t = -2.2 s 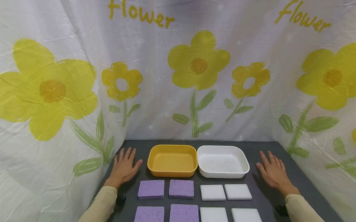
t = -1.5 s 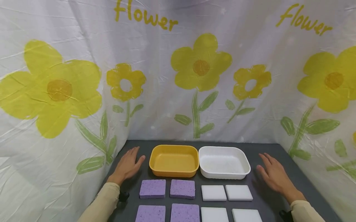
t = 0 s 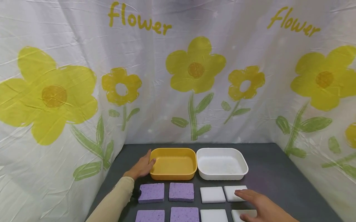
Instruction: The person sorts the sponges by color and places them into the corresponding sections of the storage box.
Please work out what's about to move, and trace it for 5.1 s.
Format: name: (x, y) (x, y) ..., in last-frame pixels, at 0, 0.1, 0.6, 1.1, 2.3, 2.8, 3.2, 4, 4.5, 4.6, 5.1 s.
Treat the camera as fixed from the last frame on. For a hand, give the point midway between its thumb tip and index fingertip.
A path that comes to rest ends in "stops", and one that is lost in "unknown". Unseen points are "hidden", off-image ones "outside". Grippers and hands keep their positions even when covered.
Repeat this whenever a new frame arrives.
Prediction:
white sponge: (240, 216) (240, 216) (238, 215) (238, 214) (218, 157) (196, 148) (179, 150) (162, 160) (158, 165) stops
right hand: (233, 203) (233, 207) (233, 216) (232, 216) (212, 157) (191, 149) (175, 150) (160, 161) (157, 167) (156, 168) (157, 164)

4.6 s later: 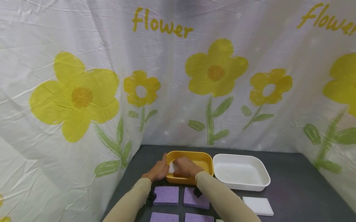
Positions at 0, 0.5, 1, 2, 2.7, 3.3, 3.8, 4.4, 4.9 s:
white sponge: (220, 221) (220, 221) (220, 221) (220, 221) (220, 221) (220, 221) outside (230, 217) (219, 185)
right hand: (171, 170) (172, 166) (180, 160) (201, 166) (213, 201) outside outside (223, 216) (214, 184)

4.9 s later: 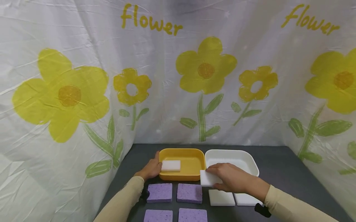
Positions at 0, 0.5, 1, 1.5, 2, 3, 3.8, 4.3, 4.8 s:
white sponge: (210, 178) (192, 163) (183, 155) (174, 154) (171, 160) (167, 163) (171, 163) stops
right hand: (206, 179) (190, 164) (180, 158) (172, 156) (170, 162) (165, 163) (182, 155) (196, 160) (204, 172)

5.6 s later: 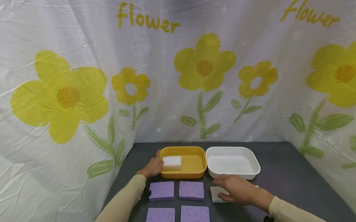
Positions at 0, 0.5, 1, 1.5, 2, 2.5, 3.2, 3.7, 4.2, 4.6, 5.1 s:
white sponge: (217, 194) (219, 194) (218, 191) (214, 178) (203, 161) (194, 156) (190, 157) (189, 160) (187, 163) stops
right hand: (211, 188) (217, 194) (217, 190) (213, 176) (202, 161) (193, 156) (189, 158) (188, 160) stops

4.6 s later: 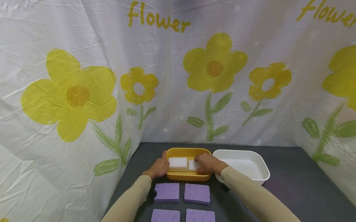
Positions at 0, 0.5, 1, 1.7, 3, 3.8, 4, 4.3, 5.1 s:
right hand: (193, 166) (194, 164) (197, 162) (205, 165) (218, 180) (235, 189) (241, 192) (248, 196) (252, 201)

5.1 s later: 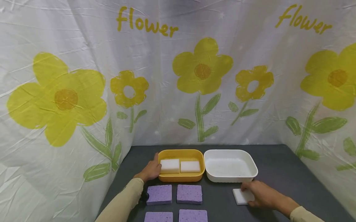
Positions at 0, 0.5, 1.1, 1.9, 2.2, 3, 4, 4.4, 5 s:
white sponge: (243, 196) (241, 194) (227, 177) (200, 161) (195, 158) (186, 162) stops
left hand: (156, 158) (156, 158) (156, 158) (157, 158) (157, 158) (157, 158) (157, 157) (156, 154) (171, 150)
right hand: (242, 197) (239, 195) (225, 177) (198, 161) (192, 159) (185, 163) (185, 164) (187, 159) (218, 149)

